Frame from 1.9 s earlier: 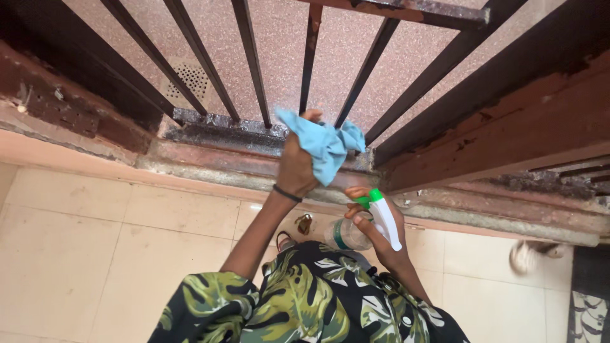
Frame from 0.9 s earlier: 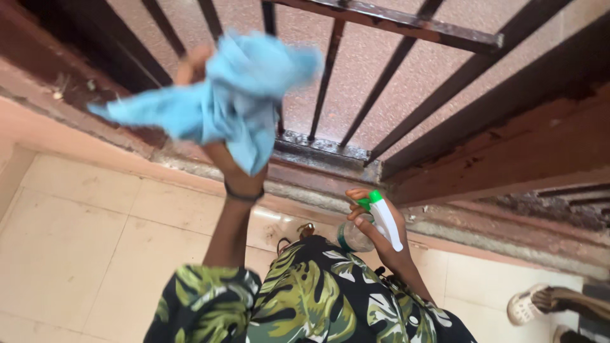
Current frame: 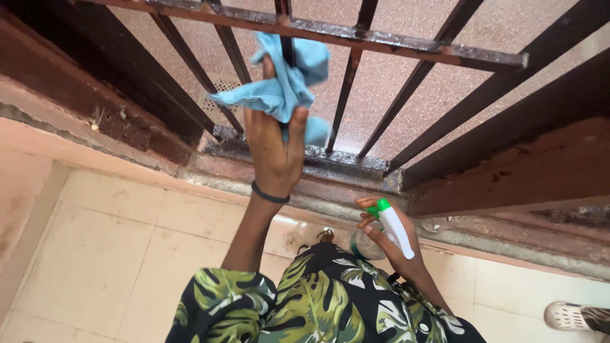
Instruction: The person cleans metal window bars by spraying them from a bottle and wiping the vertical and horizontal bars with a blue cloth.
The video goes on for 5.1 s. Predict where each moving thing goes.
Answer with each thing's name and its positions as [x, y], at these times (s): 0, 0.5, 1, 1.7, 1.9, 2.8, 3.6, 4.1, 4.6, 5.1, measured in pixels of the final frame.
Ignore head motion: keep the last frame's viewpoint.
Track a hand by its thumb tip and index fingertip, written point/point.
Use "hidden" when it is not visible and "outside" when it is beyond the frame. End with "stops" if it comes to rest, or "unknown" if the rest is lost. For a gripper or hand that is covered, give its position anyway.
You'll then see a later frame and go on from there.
blue cloth: [286, 86] [294, 84] [292, 122] [289, 121] [288, 121] [223, 130] [252, 116] [207, 135] [173, 70] [208, 112]
spray bottle with white and green trigger: [381, 232] [383, 239] [385, 251] [389, 265] [388, 266] [386, 268] [381, 258] [387, 253] [376, 255] [371, 247]
left hand: [313, 116]/[286, 82] [306, 107]/[303, 99] [302, 132]/[298, 131] [298, 131]/[285, 124] [297, 134]/[285, 129] [216, 137]/[206, 116] [277, 119]/[276, 117] [212, 137]/[208, 126] [186, 71]/[185, 53] [218, 110]/[219, 100]
right hand: [367, 229]/[364, 208] [368, 234]/[365, 212] [370, 246]/[368, 223] [375, 260]/[372, 236] [374, 261]/[372, 237] [374, 261]/[371, 237] [368, 253]/[364, 230] [378, 245]/[376, 221] [366, 248]/[364, 225] [360, 240]/[357, 216]

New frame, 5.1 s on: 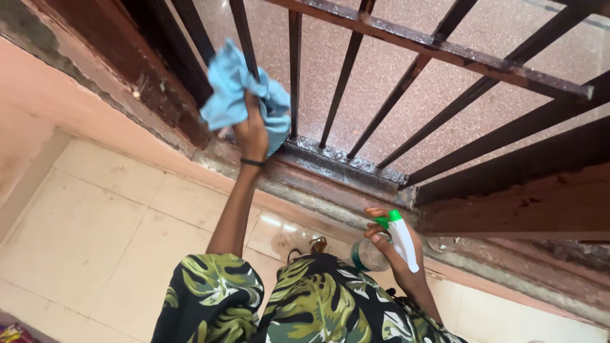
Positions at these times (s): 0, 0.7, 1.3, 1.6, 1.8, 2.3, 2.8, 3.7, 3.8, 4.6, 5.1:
blue cloth: [240, 93] [214, 43] [228, 87] [224, 27] [217, 36] [239, 106] [222, 64] [197, 48] [212, 59] [227, 36] [264, 118]
spray bottle with white and green trigger: [385, 246] [388, 246] [389, 249] [390, 248] [391, 248] [389, 246] [386, 247] [389, 244] [390, 243] [401, 250] [402, 254]
left hand: [251, 92]/[252, 83] [235, 34]/[234, 23] [242, 79]/[236, 68] [224, 9]/[227, 0] [222, 28]/[226, 19] [253, 94]/[255, 92] [243, 68]/[235, 61] [221, 63]/[206, 51] [222, 67]/[203, 55] [224, 31]/[193, 25] [249, 115]/[248, 102]
right hand: [375, 237]/[374, 214] [379, 238]/[379, 214] [377, 240]/[374, 217] [378, 239]/[377, 217] [380, 239]/[380, 216] [379, 239]/[378, 217] [374, 236]/[372, 214] [378, 235]/[378, 212] [380, 234]/[379, 211] [391, 239]/[390, 217] [392, 243]/[391, 220]

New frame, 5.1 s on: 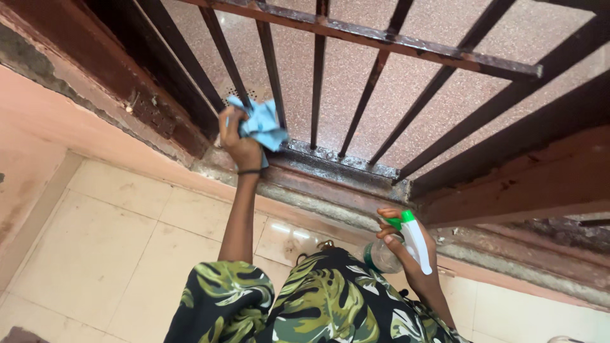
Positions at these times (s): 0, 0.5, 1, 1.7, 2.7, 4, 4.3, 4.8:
blue cloth: [259, 124] [252, 58] [302, 148] [327, 121] [330, 52] [253, 52] [318, 64] [424, 89]
spray bottle with white and green trigger: [398, 248] [397, 252] [397, 244] [400, 245] [399, 238] [403, 238] [399, 240] [413, 244]
left hand: [244, 122]/[242, 109] [256, 48]/[202, 31] [301, 147]/[290, 133] [327, 119]/[303, 96] [355, 92]/[336, 52] [251, 32]/[225, 5] [308, 46]/[304, 17] [422, 68]/[444, 40]

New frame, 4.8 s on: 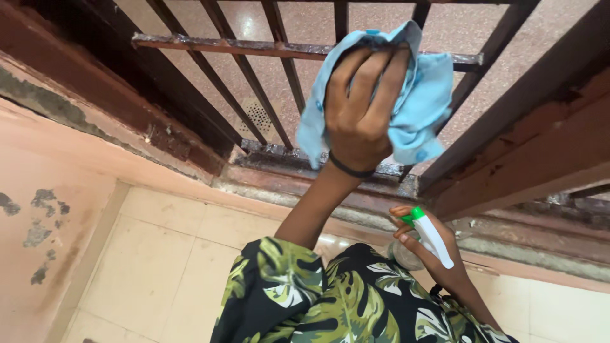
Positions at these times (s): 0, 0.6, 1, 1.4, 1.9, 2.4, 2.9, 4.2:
blue cloth: [391, 95] [433, 108] [321, 105] [357, 121] [284, 172] [366, 137] [376, 106] [271, 111]
spray bottle with white and green trigger: [418, 244] [383, 263] [408, 260] [407, 260] [398, 254] [409, 244] [405, 238] [399, 244]
left hand: [387, 75]/[401, 47] [444, 103]/[460, 79] [335, 86]/[300, 68] [373, 127]/[351, 112] [296, 149]/[288, 129] [359, 147]/[342, 123] [377, 107]/[316, 74] [281, 103]/[241, 74]
right hand: [403, 237]/[398, 216] [372, 257]/[366, 236] [399, 251]/[397, 227] [398, 248]/[396, 226] [384, 246]/[381, 226] [399, 234]/[396, 212] [392, 232]/[390, 210] [387, 237]/[385, 216]

